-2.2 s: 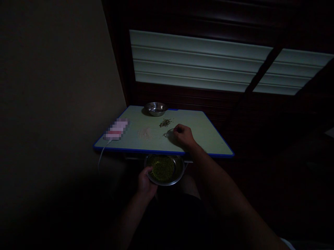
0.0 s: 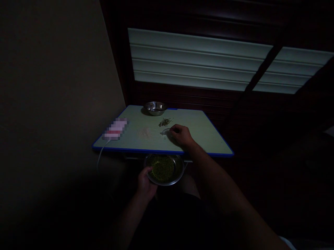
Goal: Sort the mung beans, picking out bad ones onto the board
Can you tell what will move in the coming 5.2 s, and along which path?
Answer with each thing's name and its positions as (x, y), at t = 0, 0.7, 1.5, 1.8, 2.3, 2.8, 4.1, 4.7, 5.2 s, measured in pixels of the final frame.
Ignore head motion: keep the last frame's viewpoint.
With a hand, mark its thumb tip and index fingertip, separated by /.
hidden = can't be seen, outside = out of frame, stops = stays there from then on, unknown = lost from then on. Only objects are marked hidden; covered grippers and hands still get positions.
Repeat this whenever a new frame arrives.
clear plastic scraper: (166, 132) (166, 135) (166, 140) (165, 145) (168, 136) (168, 130) (155, 126) (159, 128) (157, 125)
right hand: (171, 132)/(170, 132) (171, 133)/(171, 134) (171, 137)/(172, 138) (170, 144)/(172, 144) (175, 138)/(175, 138) (171, 135)/(172, 135) (161, 127)/(162, 129) (161, 132)/(162, 134) (162, 126)/(163, 126)

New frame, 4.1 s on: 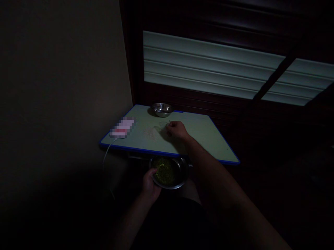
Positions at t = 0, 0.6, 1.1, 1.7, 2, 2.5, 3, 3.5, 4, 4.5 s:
clear plastic scraper: (162, 127) (165, 130) (164, 127) (183, 122) (183, 119) (172, 120) (171, 125) (170, 126) (166, 125) (176, 122)
right hand: (168, 129)/(168, 131) (167, 134)/(168, 136) (168, 128)/(169, 128) (188, 125)/(187, 123) (188, 121)/(187, 121) (176, 120)/(174, 119) (176, 125)/(171, 125) (176, 125)/(172, 125) (171, 124)/(168, 124) (181, 123)/(179, 121)

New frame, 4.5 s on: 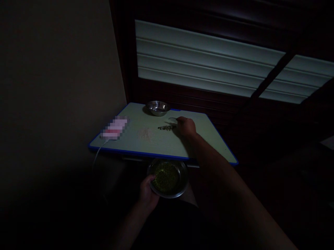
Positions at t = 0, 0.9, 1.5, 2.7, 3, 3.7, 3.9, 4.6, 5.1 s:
clear plastic scraper: (172, 122) (177, 127) (175, 132) (180, 131) (180, 132) (180, 132) (180, 132) (178, 131) (176, 132)
right hand: (178, 122)/(175, 120) (181, 128)/(180, 127) (180, 135)/(177, 133) (185, 133)/(182, 133) (185, 133)/(182, 133) (184, 133)/(181, 133) (183, 133)/(181, 133) (182, 133)/(180, 133) (181, 134)/(179, 134)

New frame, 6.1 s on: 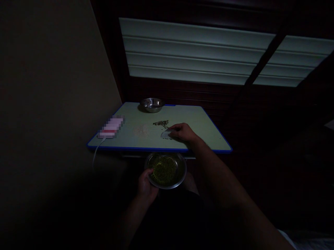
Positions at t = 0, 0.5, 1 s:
clear plastic scraper: (166, 135) (164, 140) (162, 144)
right hand: (170, 136)/(168, 131) (166, 140)/(165, 137) (165, 144)/(164, 141)

